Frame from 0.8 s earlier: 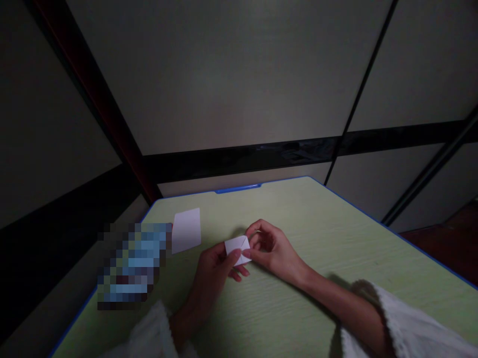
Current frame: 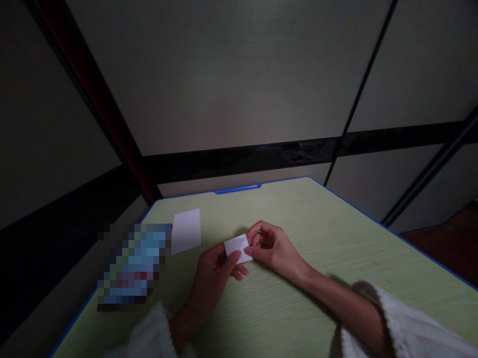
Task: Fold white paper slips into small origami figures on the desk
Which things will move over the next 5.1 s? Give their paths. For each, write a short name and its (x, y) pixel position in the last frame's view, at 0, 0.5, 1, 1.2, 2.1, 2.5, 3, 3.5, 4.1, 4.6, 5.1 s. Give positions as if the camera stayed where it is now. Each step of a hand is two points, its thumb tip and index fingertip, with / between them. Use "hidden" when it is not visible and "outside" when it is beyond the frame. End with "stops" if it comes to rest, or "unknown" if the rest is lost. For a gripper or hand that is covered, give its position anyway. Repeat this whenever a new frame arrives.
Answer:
left hand: (243, 251)/(245, 253) (244, 255)/(247, 258) (242, 258)/(246, 263) (241, 256)/(247, 260) (242, 252)/(243, 253) (242, 248)/(243, 245) (241, 250)/(243, 250) (239, 249)/(241, 251) (242, 253)/(244, 249) (243, 251)/(243, 253) (245, 253)/(246, 255)
right hand: (243, 252)/(249, 241) (244, 255)/(246, 252) (246, 257)/(245, 257) (248, 260)/(247, 260) (246, 262)/(246, 257) (243, 259)/(248, 260) (249, 261)/(249, 262) (243, 255)/(246, 255) (240, 257)/(245, 258) (240, 258)/(245, 261) (244, 258)/(250, 261)

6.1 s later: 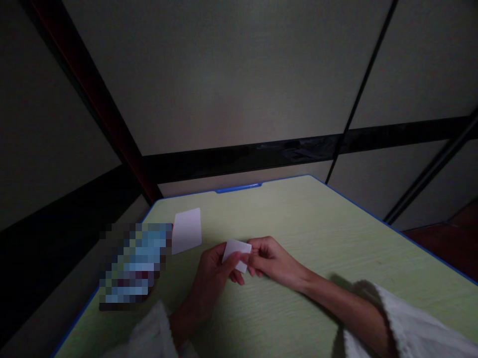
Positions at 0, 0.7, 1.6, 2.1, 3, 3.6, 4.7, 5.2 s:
small folded white origami paper: (237, 256) (238, 259) (238, 260) (241, 258) (244, 259) (241, 260) (243, 262) (247, 269)
left hand: (244, 251)/(245, 259) (243, 254)/(244, 265) (242, 256)/(245, 263) (244, 252)/(248, 258) (242, 253)/(242, 263) (247, 256)/(245, 266) (247, 256)/(242, 267) (251, 260)/(249, 267)
right hand: (240, 259)/(250, 269) (249, 252)/(247, 248) (250, 253)/(243, 255) (248, 254)/(247, 257) (245, 248)/(252, 251) (246, 249)/(250, 250) (242, 250)/(254, 257) (244, 251)/(257, 264)

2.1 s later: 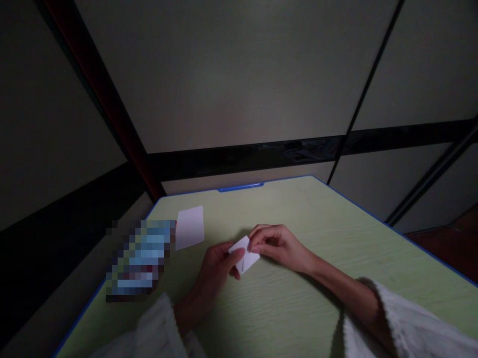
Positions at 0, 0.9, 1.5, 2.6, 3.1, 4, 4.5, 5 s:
small folded white origami paper: (243, 255) (246, 255) (244, 256) (245, 258) (249, 265) (241, 246) stops
left hand: (246, 249)/(250, 255) (245, 250)/(245, 259) (249, 253)/(247, 262) (249, 252)/(244, 263) (254, 257)/(251, 264) (246, 251)/(245, 255) stops
right hand: (251, 250)/(250, 253) (248, 244)/(254, 248) (249, 246)/(253, 247) (245, 246)/(257, 254) (247, 247)/(259, 261) (243, 258)/(249, 246) (248, 252)/(250, 235) (249, 252)/(253, 235)

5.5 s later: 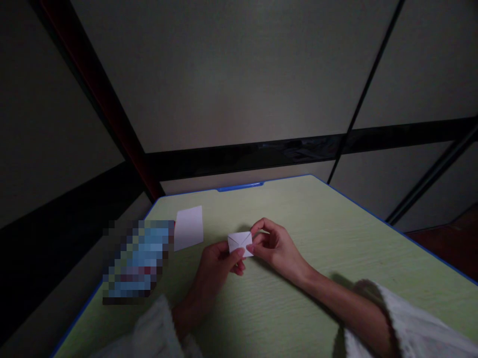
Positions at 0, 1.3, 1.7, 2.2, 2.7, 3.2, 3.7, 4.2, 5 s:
small folded white origami paper: (240, 246) (241, 248) (240, 252) (235, 248) (237, 248) (234, 250) (237, 251) (237, 254) (240, 264)
left hand: (246, 249)/(246, 256) (246, 251)/(248, 251) (248, 251)/(248, 255) (243, 247)/(244, 249) (246, 249)/(247, 249) (243, 249)/(243, 253) (246, 252)/(246, 257) (246, 254)/(245, 259) (248, 260)/(252, 267)
right hand: (248, 249)/(252, 237) (248, 252)/(247, 254) (248, 255)/(247, 259) (246, 254)/(252, 257) (251, 254)/(254, 258) (246, 250)/(249, 250) (244, 250)/(251, 254) (245, 252)/(252, 258) (251, 262)/(256, 264)

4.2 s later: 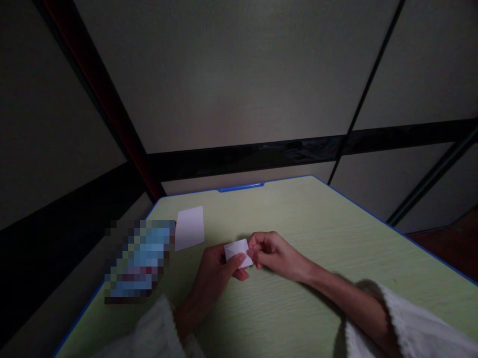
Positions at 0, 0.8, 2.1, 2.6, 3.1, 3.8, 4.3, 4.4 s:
small folded white origami paper: (238, 255) (241, 264) (242, 258) (251, 265) (245, 252) (242, 252) (242, 258) (243, 258)
left hand: (247, 254)/(246, 259) (249, 260)/(252, 268) (248, 254)/(252, 261) (254, 263)/(258, 284) (240, 240)/(250, 252) (244, 249)/(247, 257) (245, 252)/(248, 259) (246, 253)/(249, 260)
right hand: (246, 252)/(253, 258) (252, 262)/(257, 264) (250, 263)/(257, 262) (250, 248)/(260, 258) (247, 246)/(253, 243) (251, 250)/(251, 243) (251, 254)/(251, 257) (251, 254)/(251, 258)

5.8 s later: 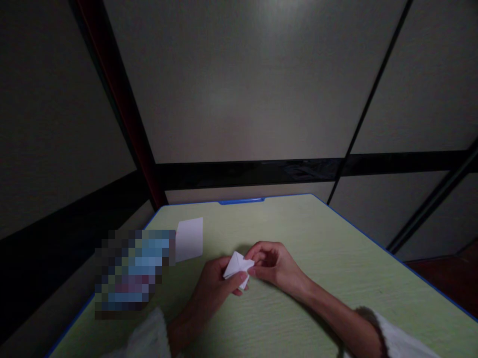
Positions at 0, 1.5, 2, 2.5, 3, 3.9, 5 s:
left hand: (249, 271)/(250, 270) (244, 268)/(242, 280) (244, 268)/(242, 279) (243, 269)/(242, 283) (243, 265)/(242, 279) (250, 274)/(247, 275) (251, 282)/(246, 293)
right hand: (246, 275)/(246, 263) (245, 262)/(246, 266) (245, 262)/(246, 267) (247, 264)/(247, 268) (245, 258)/(247, 265) (247, 256)/(252, 266) (245, 272)/(251, 281)

